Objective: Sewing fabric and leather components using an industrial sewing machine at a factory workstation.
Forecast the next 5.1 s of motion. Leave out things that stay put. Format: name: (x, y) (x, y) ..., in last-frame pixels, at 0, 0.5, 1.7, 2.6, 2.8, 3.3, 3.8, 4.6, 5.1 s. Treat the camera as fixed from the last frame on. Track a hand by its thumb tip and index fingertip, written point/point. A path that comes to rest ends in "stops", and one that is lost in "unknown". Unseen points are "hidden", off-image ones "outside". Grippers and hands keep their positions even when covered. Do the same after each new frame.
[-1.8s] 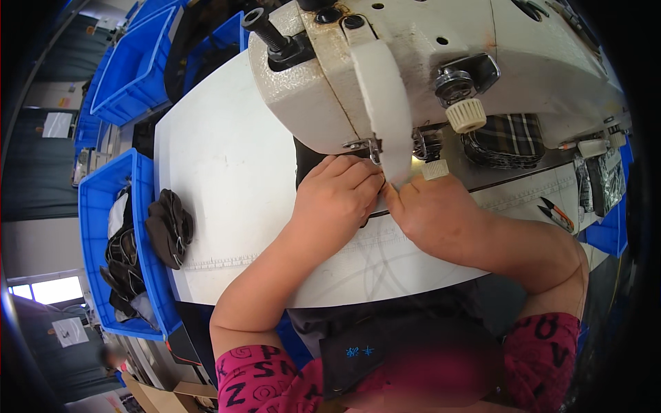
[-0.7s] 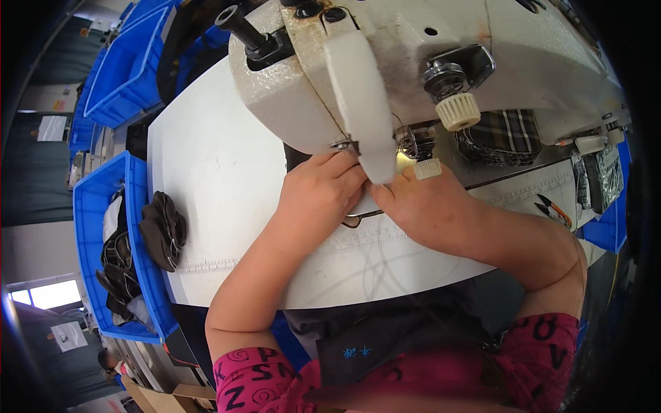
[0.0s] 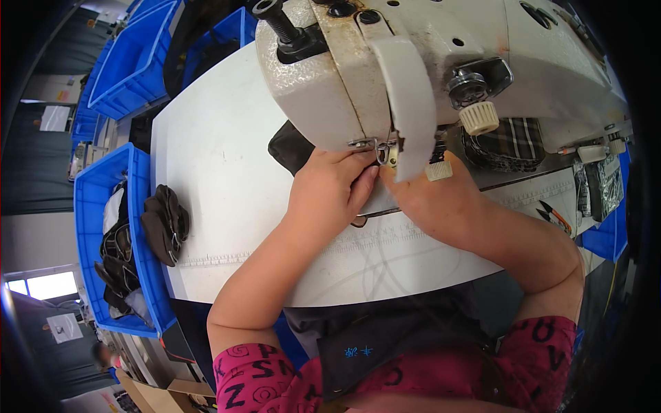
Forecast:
dark fabric piece with plaid lining: (302, 150) (323, 140) (307, 160) (315, 166) (316, 166) (310, 164) (302, 159) (298, 157) (297, 157)
left hand: (369, 170)/(373, 153) (351, 178)/(355, 149) (346, 188)/(369, 182) (352, 176)/(365, 156) (357, 174)/(370, 157) (358, 176)/(371, 163) (354, 184)/(373, 167) (358, 176)/(368, 160) (351, 180)/(368, 164)
right hand: (407, 191)/(390, 168) (407, 194)/(385, 164) (388, 209)/(377, 187) (376, 229)/(358, 206) (375, 228)/(358, 205) (375, 226)/(364, 207) (377, 227)/(363, 207) (383, 222)/(373, 203) (383, 223)/(369, 201)

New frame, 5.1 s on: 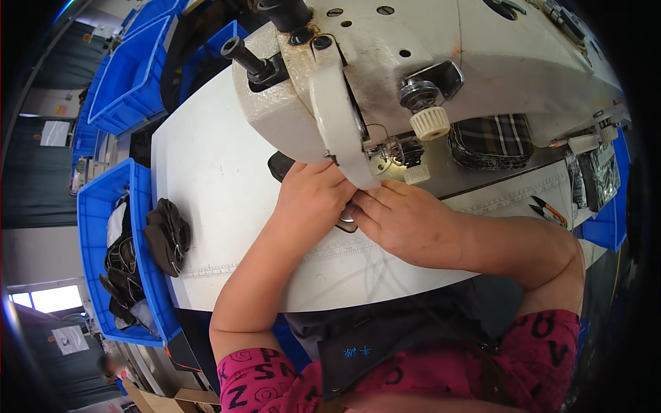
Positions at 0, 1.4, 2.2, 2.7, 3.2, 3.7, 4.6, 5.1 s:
dark fabric piece with plaid lining: (289, 168) (303, 179) (297, 180) (302, 176) (299, 173) (300, 171) (310, 169) (298, 174)
left hand: (342, 188)/(358, 172) (361, 195)/(365, 167) (357, 197)/(365, 184) (358, 208)/(370, 182) (362, 191)/(365, 170) (358, 192)/(364, 171) (348, 180)/(349, 174) (351, 189)/(350, 178)
right hand: (375, 228)/(360, 207) (396, 221)/(391, 211) (392, 234)/(388, 222) (391, 229)/(388, 217) (397, 217)/(388, 201) (397, 217)/(384, 196) (401, 209)/(387, 192) (386, 220)/(376, 207)

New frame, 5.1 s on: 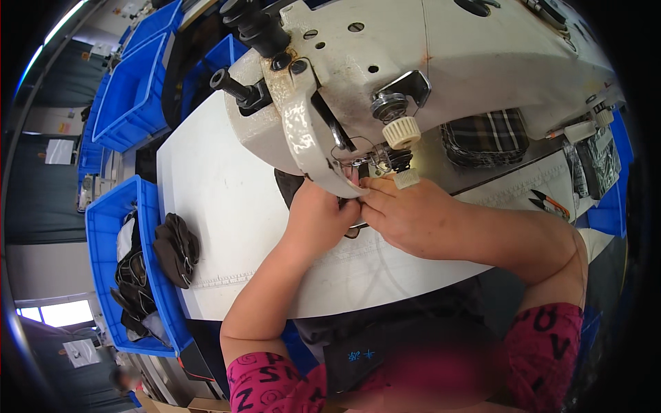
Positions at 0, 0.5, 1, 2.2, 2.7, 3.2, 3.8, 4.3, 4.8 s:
left hand: (351, 196)/(350, 185) (348, 190)/(352, 174) (346, 190)/(347, 175) (358, 193)/(358, 176) (357, 192)/(360, 177) (351, 198)/(358, 180) (358, 197)/(359, 175) (361, 191)/(362, 174) (357, 185)/(357, 171)
right hand: (387, 224)/(377, 211) (384, 224)/(376, 214) (385, 221)/(374, 207) (388, 226)/(377, 207) (388, 229)/(378, 211) (391, 225)/(381, 209) (391, 221)/(385, 209) (392, 217)/(387, 207) (393, 208)/(387, 195)

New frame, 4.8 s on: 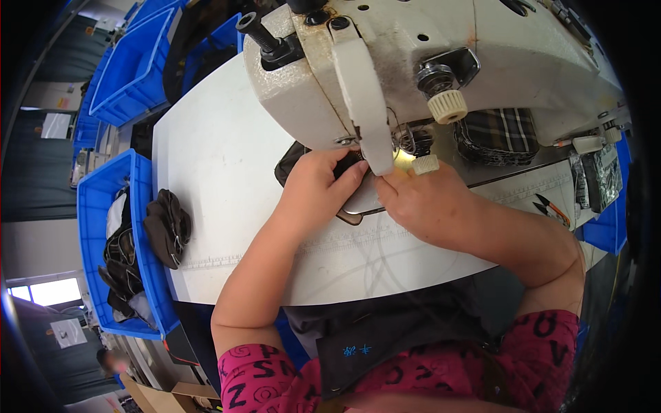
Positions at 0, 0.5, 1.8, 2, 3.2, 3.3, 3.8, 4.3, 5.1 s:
dark fabric piece with plaid lining: (308, 161) (317, 168) (296, 171) (296, 170) (312, 175) (311, 174) (315, 173) (339, 181) (353, 192)
left hand: (362, 171)/(362, 157) (354, 178)/(364, 162) (362, 173)/(363, 156) (358, 180)/(363, 165) (369, 185)/(374, 159) (368, 184)/(373, 160) (375, 188)/(375, 159) (355, 217)/(357, 195) (357, 201)/(368, 169)
right hand: (397, 197)/(392, 184) (395, 202)/(393, 193) (399, 204)/(391, 193) (399, 200)/(397, 193) (410, 182)/(403, 174) (411, 189)/(405, 182) (411, 196)/(408, 192) (401, 189)/(395, 182) (396, 195)/(390, 187)

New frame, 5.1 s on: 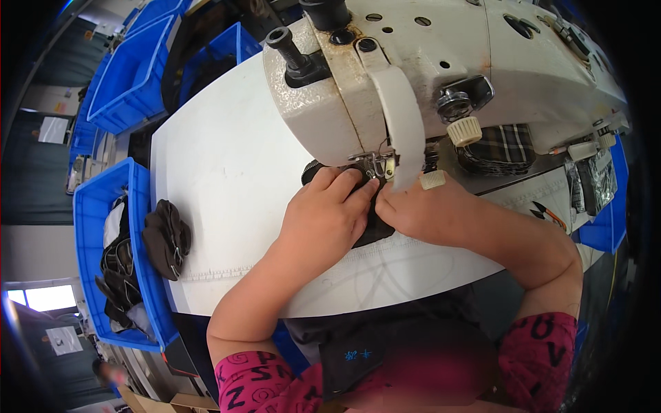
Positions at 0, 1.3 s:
dark fabric piece with plaid lining: (356, 204) (348, 181)
left hand: (360, 213)/(371, 181) (352, 188)/(363, 161)
right hand: (398, 207)/(392, 199) (407, 196)/(387, 172)

